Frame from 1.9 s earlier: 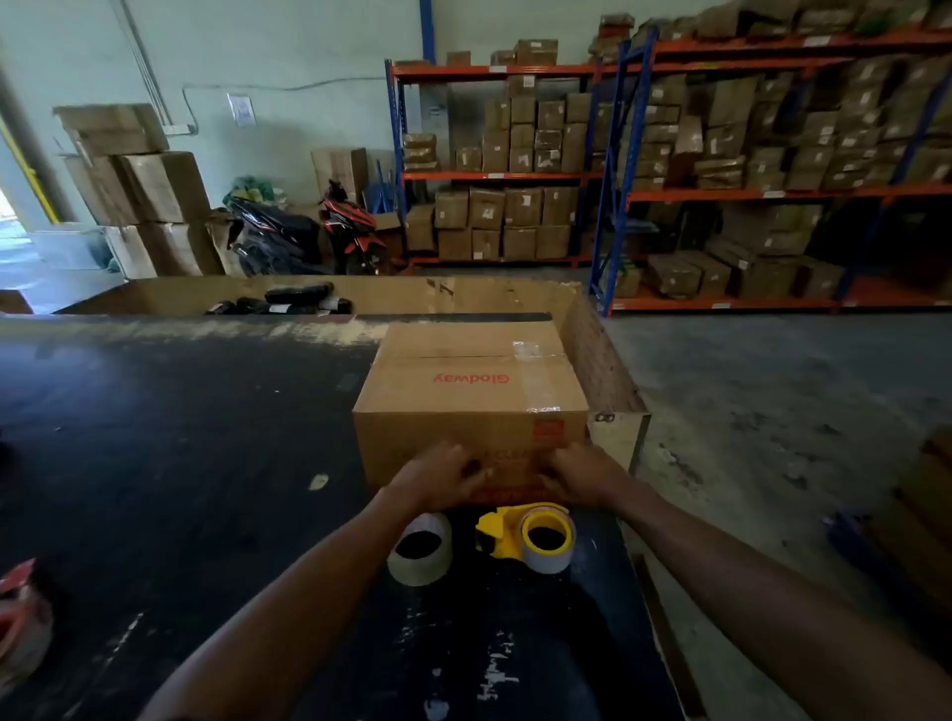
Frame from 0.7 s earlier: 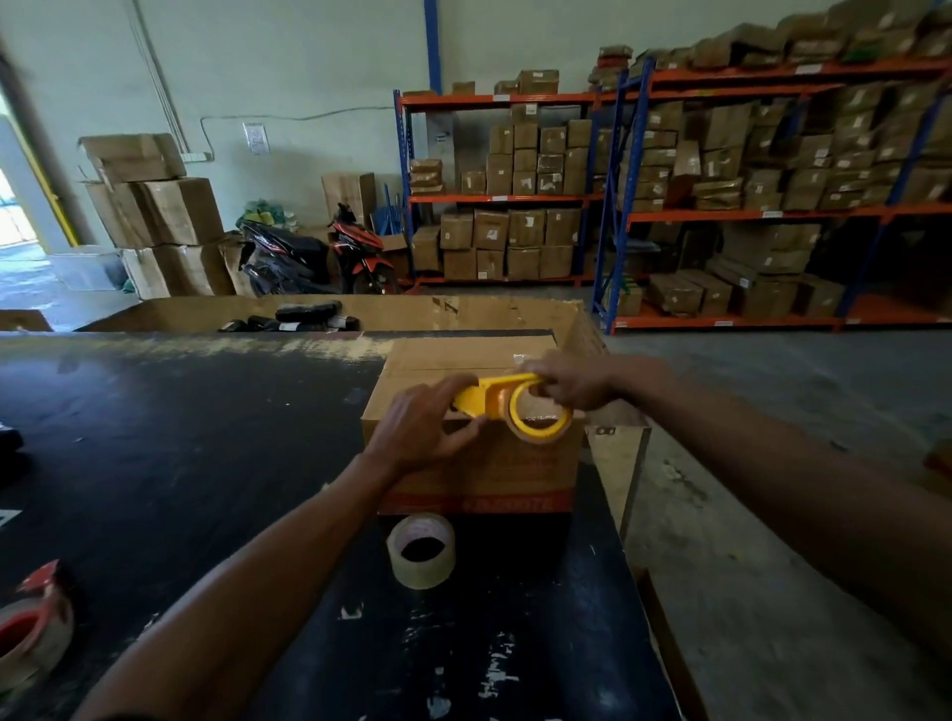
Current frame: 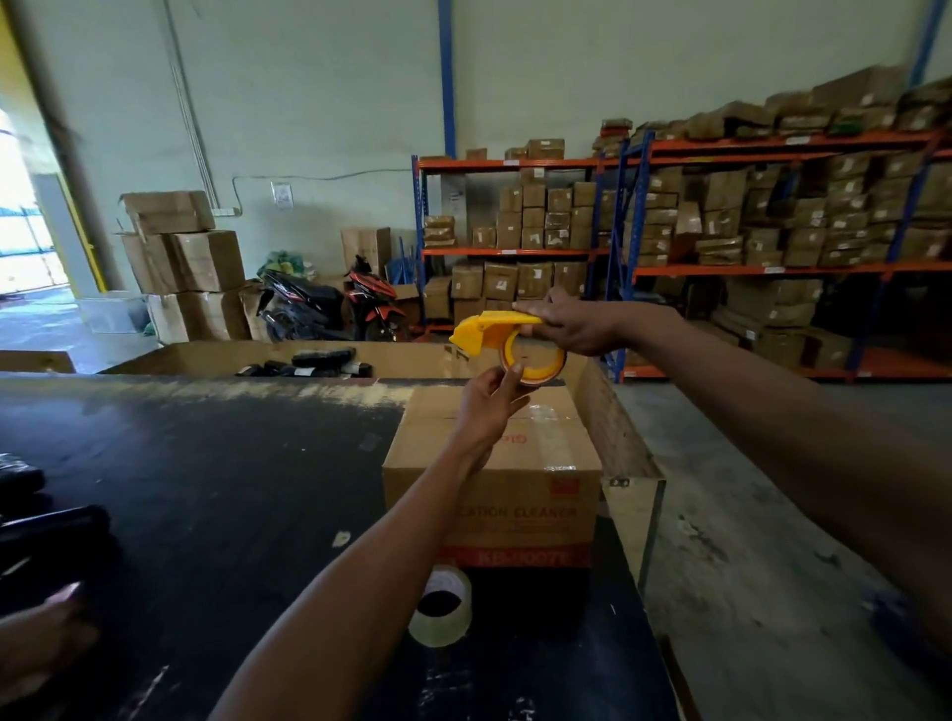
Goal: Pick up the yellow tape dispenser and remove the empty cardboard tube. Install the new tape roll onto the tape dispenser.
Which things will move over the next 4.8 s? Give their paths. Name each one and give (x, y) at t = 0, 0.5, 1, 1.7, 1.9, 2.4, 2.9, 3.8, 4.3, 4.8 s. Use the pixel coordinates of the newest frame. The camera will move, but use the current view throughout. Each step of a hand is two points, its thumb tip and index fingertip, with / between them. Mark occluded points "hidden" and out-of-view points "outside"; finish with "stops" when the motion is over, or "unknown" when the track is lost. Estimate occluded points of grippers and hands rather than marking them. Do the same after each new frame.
yellow tape dispenser: (507, 336) (514, 348) (525, 364) (527, 372) (524, 375) (503, 390) (496, 391) (508, 369) (522, 362) (527, 368)
empty cardboard tape tube: (534, 355) (539, 372) (540, 397) (568, 604) stops
clear tape roll: (439, 605) (439, 605) (439, 605) (439, 605) (439, 605) (446, 599) (448, 589) (523, 395) (544, 389) (553, 393)
left hand: (521, 367)/(531, 372) (524, 380)/(530, 385) (524, 409)/(528, 419) (555, 584)/(528, 604) (546, 582)/(522, 595) (482, 588)/(448, 531) (475, 619)/(447, 555) (549, 430)/(492, 367) (551, 434)/(498, 368) (502, 416)/(501, 395)
right hand: (521, 330)/(517, 304) (530, 312)/(519, 306) (538, 332)/(522, 332) (534, 339)/(515, 340) (529, 344)/(511, 348) (509, 358)/(495, 359) (497, 357)/(484, 361) (534, 353)/(515, 344) (545, 375)/(530, 367) (542, 382)/(531, 375)

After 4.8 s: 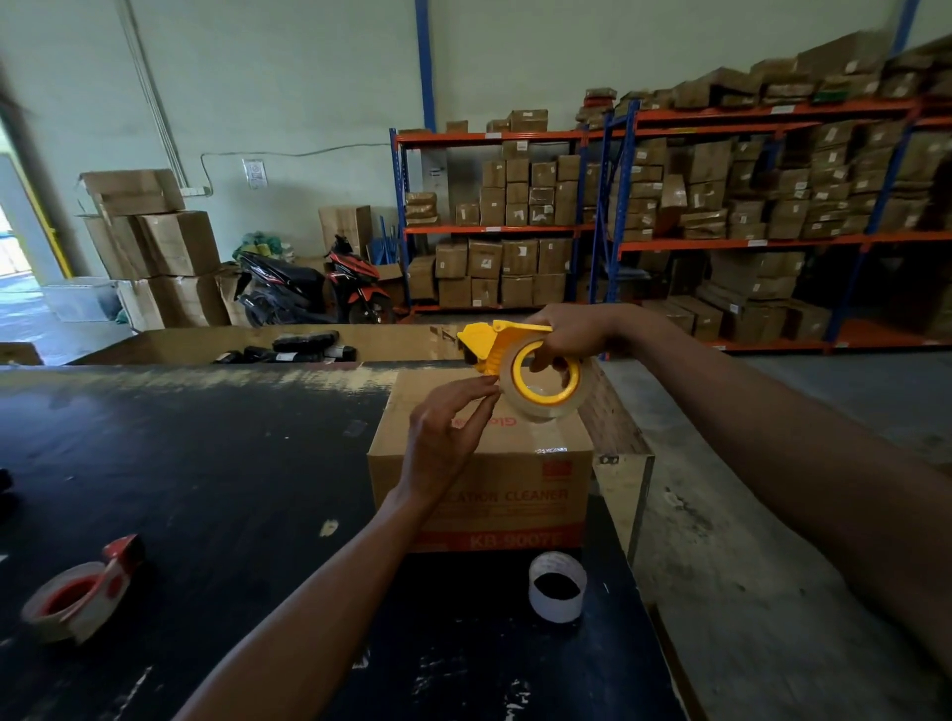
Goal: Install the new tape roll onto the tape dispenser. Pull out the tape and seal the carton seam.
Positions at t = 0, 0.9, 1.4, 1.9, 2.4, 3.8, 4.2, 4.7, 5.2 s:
yellow tape dispenser: (516, 349) (529, 354) (526, 352) (527, 355) (534, 364) (534, 406) (533, 406) (533, 406) (542, 422)
clear tape roll: (544, 376) (557, 378) (559, 377) (556, 382) (558, 396) (556, 433) (556, 427) (554, 421) (561, 439)
left hand: (491, 400)/(489, 379) (479, 364)/(486, 360) (489, 377)/(500, 382) (492, 369)/(495, 370) (491, 364)/(497, 364) (529, 379)/(528, 387) (526, 383)/(529, 387) (518, 362)/(518, 368) (532, 411)/(537, 389)
right hand: (532, 363)/(521, 356) (537, 362)/(527, 340) (540, 360)/(516, 317) (541, 361)/(511, 308) (551, 373)/(534, 313) (522, 397)/(548, 394) (527, 392)/(549, 393) (531, 391)/(554, 389) (526, 410)/(562, 404)

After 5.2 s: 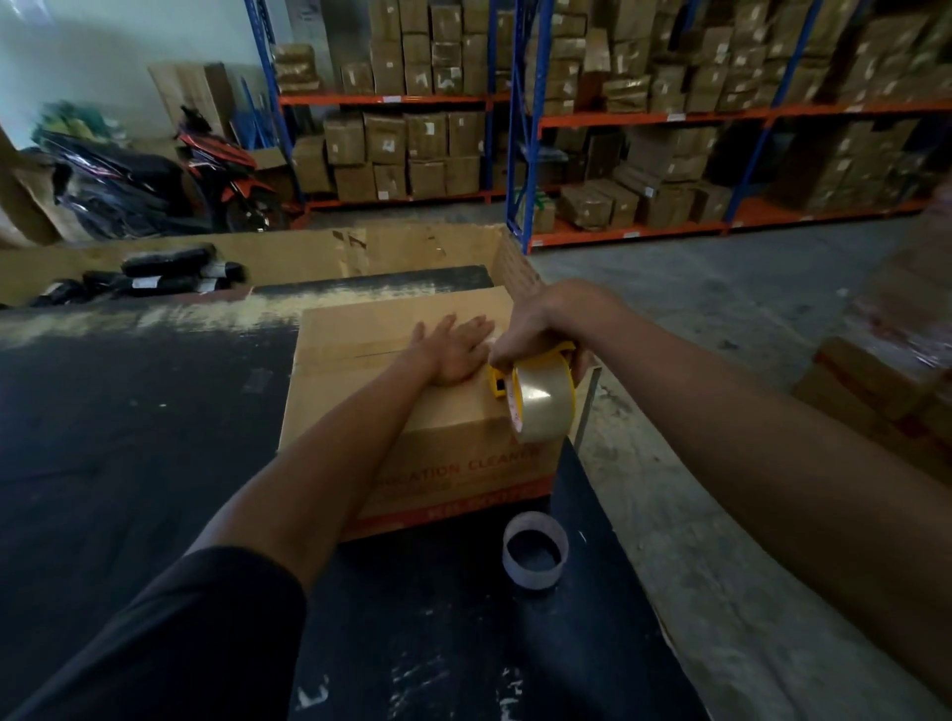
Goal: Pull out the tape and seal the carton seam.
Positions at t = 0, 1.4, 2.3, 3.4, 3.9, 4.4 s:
yellow tape dispenser: (513, 379) (539, 446) (528, 498) (366, 580) (370, 572) (371, 573)
clear tape roll: (540, 398) (569, 478) (566, 519) (394, 598) (397, 594) (399, 591)
left hand: (488, 351)/(489, 320) (508, 365)/(498, 333) (509, 362)/(499, 333) (350, 383)/(344, 358) (350, 383)/(344, 358) (351, 389)/(351, 392)
right hand: (494, 368)/(536, 351) (518, 427)/(570, 416) (546, 476)/(549, 485) (378, 565)/(373, 554) (390, 562)/(374, 553) (399, 553)/(395, 519)

